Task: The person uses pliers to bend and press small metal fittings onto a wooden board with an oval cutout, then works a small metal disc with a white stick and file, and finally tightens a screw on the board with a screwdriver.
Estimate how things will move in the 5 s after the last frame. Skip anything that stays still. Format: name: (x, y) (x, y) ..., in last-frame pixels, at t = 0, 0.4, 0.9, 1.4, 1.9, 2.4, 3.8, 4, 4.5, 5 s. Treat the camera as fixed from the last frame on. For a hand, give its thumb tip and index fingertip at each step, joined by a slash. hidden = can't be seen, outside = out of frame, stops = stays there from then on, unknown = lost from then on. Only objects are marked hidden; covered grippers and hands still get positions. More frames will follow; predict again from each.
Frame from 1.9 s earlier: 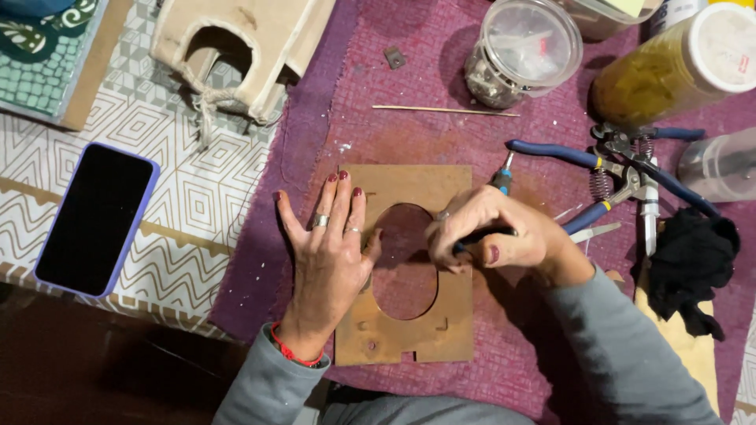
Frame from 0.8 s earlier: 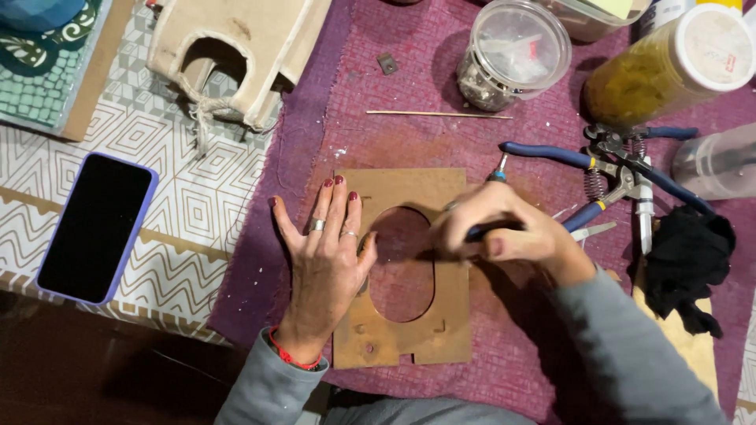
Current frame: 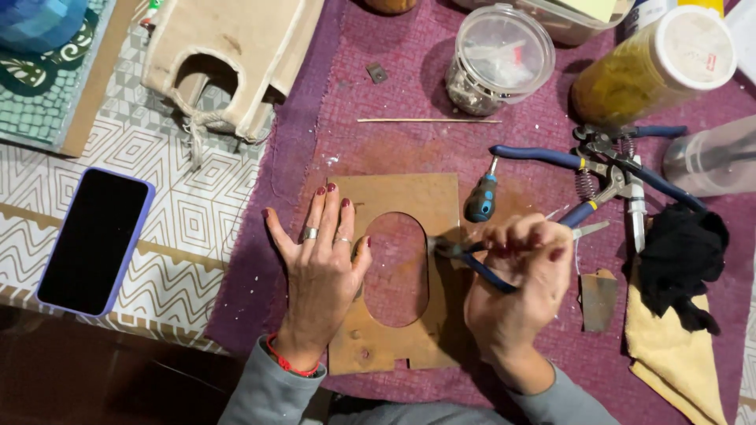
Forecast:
small blue-handled pliers: (475, 259) (520, 275) (474, 256) (465, 247) (453, 256) (445, 260) (477, 229) (496, 234) (480, 258) (457, 256)
left hand: (364, 242)/(346, 202) (369, 242)/(350, 201) (368, 241)/(346, 201) (373, 243)/(346, 199) (373, 243)/(344, 199) (368, 241)/(343, 198) (447, 270)/(487, 213) (469, 233)/(488, 177) (380, 219)/(396, 197) (373, 197)/(379, 181)
right hand: (556, 244)/(538, 246) (592, 291)/(589, 262) (518, 257)/(535, 234) (487, 228)/(512, 208) (488, 232)/(485, 240) (472, 240)/(466, 250) (586, 218)/(541, 142) (449, 314)/(551, 127) (518, 246)/(532, 199) (527, 248)/(495, 200)

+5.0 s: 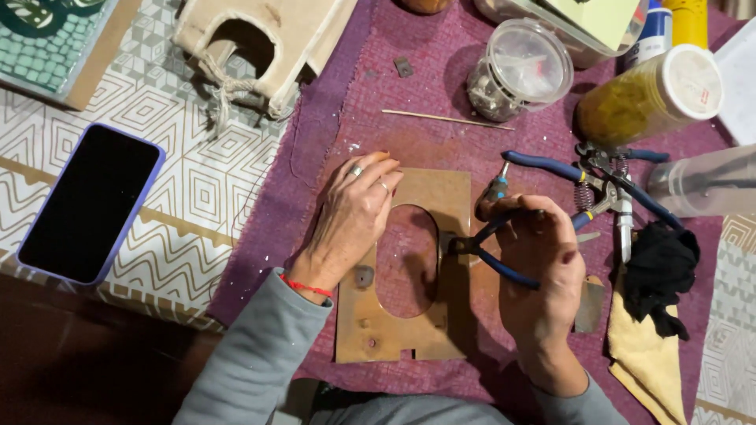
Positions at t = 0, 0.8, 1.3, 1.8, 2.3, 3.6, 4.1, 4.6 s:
small blue-handled pliers: (489, 249) (489, 250) (480, 251) (482, 247) (501, 232) (488, 240) (494, 233) (560, 239)
left hand: (394, 190)/(402, 174) (378, 190)/(401, 167) (394, 188)/(401, 154) (393, 188)/(408, 170) (394, 190)/(406, 173) (388, 188)/(401, 175) (393, 191)/(400, 177) (392, 194)/(406, 172)
right hand: (565, 244)/(527, 199) (559, 238)/(531, 238) (547, 240)/(519, 245) (537, 242)/(500, 258) (520, 259)/(489, 272) (508, 258)/(484, 272) (509, 274)/(481, 296) (668, 209)/(634, 193)

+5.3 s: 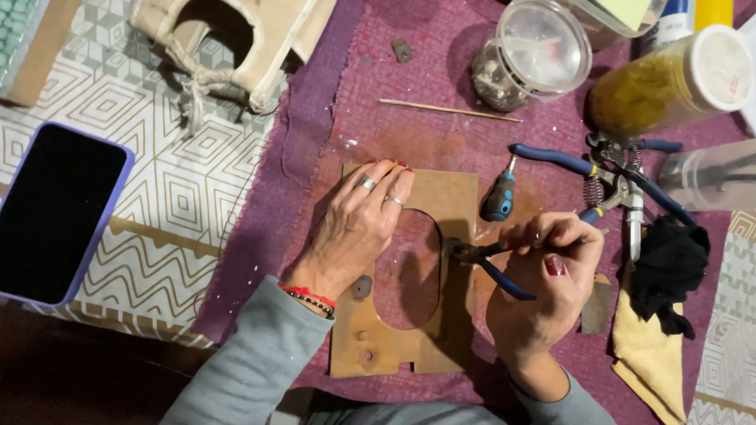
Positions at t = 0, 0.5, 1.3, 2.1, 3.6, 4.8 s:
small blue-handled pliers: (490, 262) (480, 265) (509, 250) (520, 272) (581, 322) (574, 327)
left hand: (400, 199)/(410, 170) (400, 200)/(403, 172) (399, 197)/(410, 172) (391, 195)/(406, 172) (443, 304)/(473, 247) (446, 329)/(454, 253)
right hand: (547, 263)/(562, 245) (552, 274)/(524, 260) (504, 271)/(483, 275) (523, 300)/(489, 292) (599, 320)/(598, 309) (555, 325)/(559, 287)

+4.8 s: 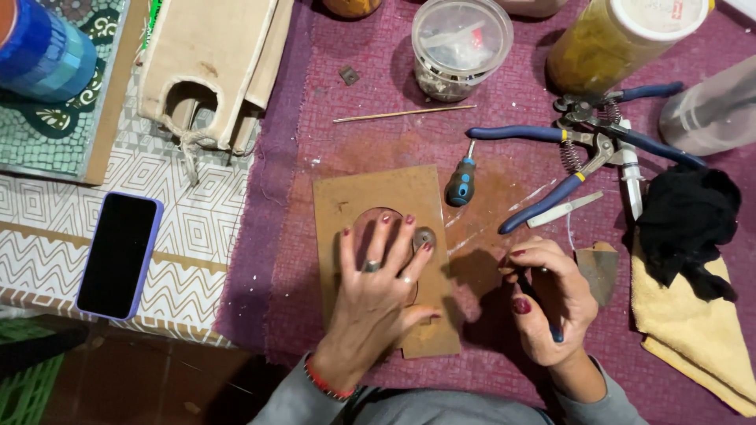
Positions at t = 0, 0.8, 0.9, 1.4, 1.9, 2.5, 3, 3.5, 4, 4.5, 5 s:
brown board with oval cutout: (385, 262) (385, 262) (385, 267) (376, 278) (320, 133) (346, 235) (361, 236) (358, 236) stops
small blue-handled pliers: (534, 295) (540, 284) (545, 283) (593, 298) (512, 315) (491, 296) (502, 291) (501, 291) (497, 291) (495, 282) (495, 282)
flat white file stick: (565, 209) (565, 209) (565, 209) (565, 209) (565, 209) (565, 209) (565, 209) (565, 209) (565, 209) (565, 209) (519, 236)
left hand: (439, 318)/(426, 242) (451, 370)/(438, 306) (451, 361)/(439, 316) (439, 374)/(412, 347) outside/(209, 18) (371, 130)/(341, 141) (400, 146)/(397, 126) (386, 150)/(393, 137) (384, 264)/(385, 241) (397, 285)/(396, 272) (431, 349)/(422, 312)
right hand: (513, 295)/(514, 256) (562, 308)/(594, 222) (572, 296)/(615, 216) (551, 276)/(586, 211) (436, 302)/(463, 240) (444, 286)/(475, 236) (440, 287)/(466, 236) (440, 286)/(466, 239) (434, 289)/(459, 242) (525, 262)/(518, 249) (550, 259)/(527, 223)

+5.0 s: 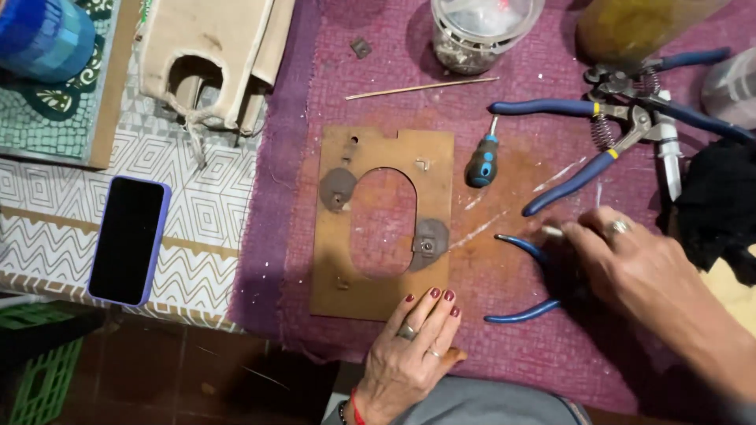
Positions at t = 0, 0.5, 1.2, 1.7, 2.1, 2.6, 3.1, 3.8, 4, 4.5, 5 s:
flat white file stick: (560, 233) (464, 282) (459, 280) (456, 281) (455, 281) (455, 275) (456, 267) (453, 274) (459, 270) (455, 256) (455, 259)
left hand: (464, 349)/(456, 312) (456, 344)/(452, 314) (458, 343)/(446, 300) (455, 344)/(446, 301) (456, 344)/(446, 304) (453, 343)/(447, 301) (452, 347)/(447, 304) (452, 347)/(445, 302) (452, 346)/(445, 303) (455, 321)/(437, 294) (451, 323)/(436, 294)
right hand: (593, 258)/(570, 220) (473, 315)/(477, 293) (474, 308)/(464, 276) (471, 306)/(458, 274) (468, 316)/(458, 279) (476, 303)/(462, 268) (488, 280)/(458, 256) (474, 305)/(457, 267) (483, 297)/(459, 265) (480, 279)/(457, 250) (475, 285)/(457, 255)

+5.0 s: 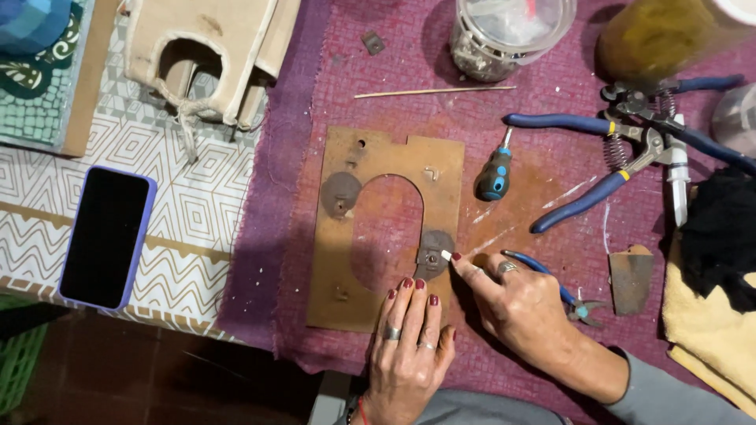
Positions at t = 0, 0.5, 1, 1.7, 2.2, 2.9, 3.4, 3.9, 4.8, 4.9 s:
flat white file stick: (452, 259) (453, 258) (451, 256) (453, 260) (453, 269) (450, 272) (439, 291) (436, 278) stops
left hand: (449, 327)/(436, 298) (448, 327)/(435, 297) (449, 327)/(436, 299) (447, 325)/(434, 297) (448, 327)/(435, 299) (446, 327)/(433, 299) (440, 332)/(433, 300) (439, 332)/(431, 303) (445, 338)/(430, 310) (451, 336)/(430, 312)
right hand: (476, 287)/(458, 256) (482, 291)/(461, 257) (480, 275)/(458, 248) (482, 291)/(459, 258) (477, 294)/(456, 266) (476, 297)/(456, 266) (457, 328)/(447, 291) (451, 318)/(443, 278) (449, 316)/(442, 283) (449, 314)/(441, 284)

